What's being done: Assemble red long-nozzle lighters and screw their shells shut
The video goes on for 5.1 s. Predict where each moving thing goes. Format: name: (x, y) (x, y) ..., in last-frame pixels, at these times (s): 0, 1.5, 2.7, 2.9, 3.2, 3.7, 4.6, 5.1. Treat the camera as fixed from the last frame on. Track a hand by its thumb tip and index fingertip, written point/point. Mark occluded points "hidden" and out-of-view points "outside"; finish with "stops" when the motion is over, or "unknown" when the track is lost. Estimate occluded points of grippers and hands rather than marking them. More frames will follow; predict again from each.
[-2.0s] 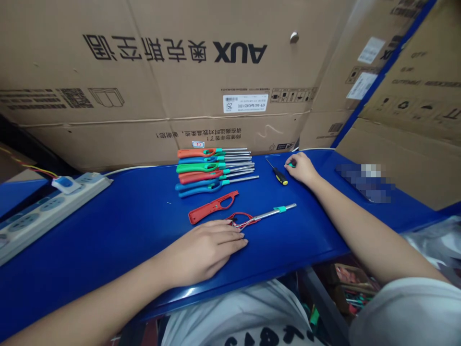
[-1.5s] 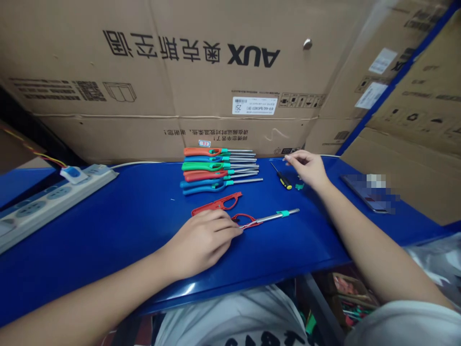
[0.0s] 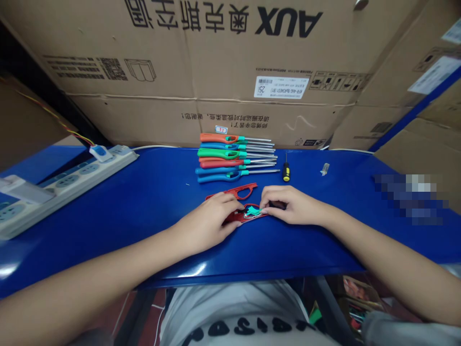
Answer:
small clear and metal lighter insert: (325, 169) (325, 169) (325, 169) (325, 169) hidden hidden (239, 193) (236, 182)
left hand: (242, 222)/(247, 214) (238, 223)/(246, 211) (237, 222)/(251, 211) (241, 221)/(251, 207) (241, 220)/(247, 209) (238, 222)/(242, 216) (245, 199)/(247, 203) (239, 185)/(241, 196)
right hand: (263, 212)/(264, 214) (263, 215)/(262, 220) (261, 217)/(261, 218) (263, 211)/(261, 210) (304, 162)/(303, 158) unknown

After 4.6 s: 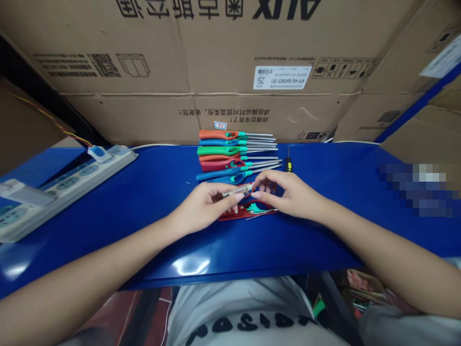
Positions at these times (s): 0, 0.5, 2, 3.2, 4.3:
small clear and metal lighter insert: (240, 190) (236, 179) (243, 198) stops
left hand: (246, 197)/(248, 200) (240, 182)/(242, 193) (245, 194)/(244, 208) stops
right hand: (252, 196)/(255, 191) (262, 227)/(254, 225) (253, 197)/(248, 198) (255, 197)/(252, 201) (253, 198)/(254, 202)

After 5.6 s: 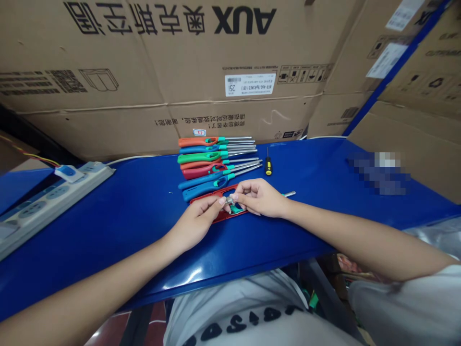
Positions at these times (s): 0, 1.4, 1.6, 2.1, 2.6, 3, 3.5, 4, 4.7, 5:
small clear and metal lighter insert: (230, 200) (229, 196) (228, 196) (228, 196) (222, 217) (217, 216) (223, 214) stops
left hand: (230, 198)/(230, 211) (229, 195)/(229, 207) (228, 195)/(229, 207) (227, 195)/(228, 205) (221, 217)/(213, 222) (217, 219)/(220, 218) (216, 222)/(220, 220) (218, 220)/(221, 222) stops
right hand: (228, 198)/(238, 202) (234, 182)/(237, 196) (234, 183)/(236, 195) (232, 192)/(235, 195) (235, 186)/(236, 194) (235, 187)/(236, 193) (232, 201)/(232, 203) (230, 209)/(232, 209) stops

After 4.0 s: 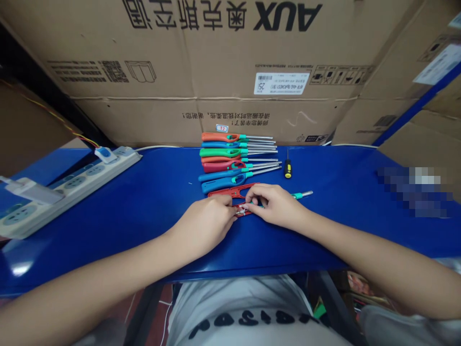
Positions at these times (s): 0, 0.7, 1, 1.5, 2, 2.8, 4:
left hand: (234, 215)/(236, 217) (237, 213)/(240, 214) (235, 213)/(237, 215) (237, 212)/(234, 214) (237, 213)/(235, 216) (238, 217)/(238, 215) (246, 222)/(258, 212)
right hand: (246, 206)/(248, 206) (245, 207)/(248, 206) (246, 207)/(248, 206) (245, 206)/(249, 206) (246, 209)/(248, 206) (248, 202)/(250, 202) (263, 210)/(264, 208)

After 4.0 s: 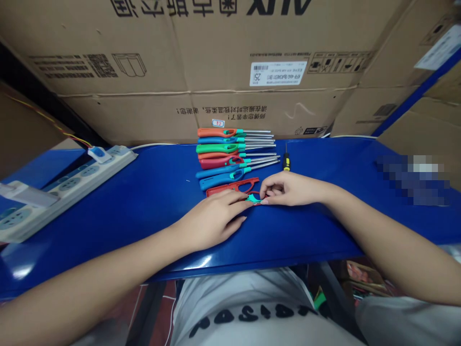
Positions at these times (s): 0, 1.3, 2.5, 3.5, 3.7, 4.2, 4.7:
red lighter body with metal nozzle: (256, 203) (256, 203) (247, 206) (248, 196) (249, 186) (248, 192) (246, 193)
red lighter shell cover: (233, 187) (246, 188) (247, 203) (247, 193) (248, 184) (245, 190) (244, 191)
green plastic trigger: (253, 199) (253, 199) (255, 199) hidden hidden (257, 190) hidden
left hand: (245, 218)/(257, 207) (234, 195)/(240, 186) (235, 213)/(232, 207) (240, 201)/(236, 199) (237, 193)/(236, 189) (241, 200)/(242, 183) (243, 202)/(244, 194)
right hand: (262, 204)/(263, 202) (257, 183)/(257, 182) (259, 211)/(252, 198) (259, 198)/(258, 197) (260, 191)/(258, 186) (261, 185)/(269, 190) (262, 192)/(251, 191)

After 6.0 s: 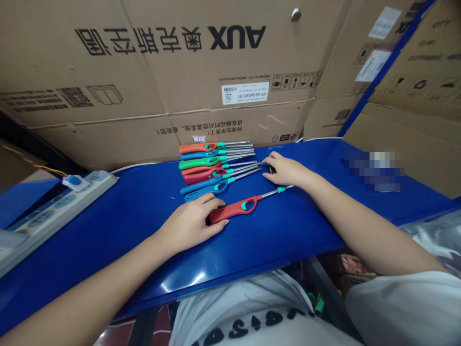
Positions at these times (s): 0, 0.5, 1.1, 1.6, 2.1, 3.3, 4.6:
red lighter body with metal nozzle: (238, 209) (247, 208) (239, 219) (242, 216) (246, 213) stops
red lighter shell cover: (235, 209) (244, 208) (237, 218) (240, 215) (244, 214) stops
green plastic trigger: (244, 206) (253, 206) (254, 209) stops
black and yellow screwdriver: (271, 168) (283, 142) (191, 176) (205, 163) (251, 165) (249, 168) (246, 171)
tiny silver screw: (172, 197) (172, 197) hidden hidden (221, 189) (219, 194) (227, 208)
left hand: (225, 222)/(226, 209) (227, 222)/(234, 209) (231, 232)/(236, 215) (233, 220)/(237, 208) (213, 190)/(223, 193) (218, 192)/(226, 199) (230, 212)/(230, 215)
right hand: (265, 175)/(261, 167) (270, 145)/(267, 140) (183, 180)/(186, 180) (202, 156)/(205, 159) (258, 150)/(252, 159) (255, 154)/(250, 163) (245, 158)/(244, 163)

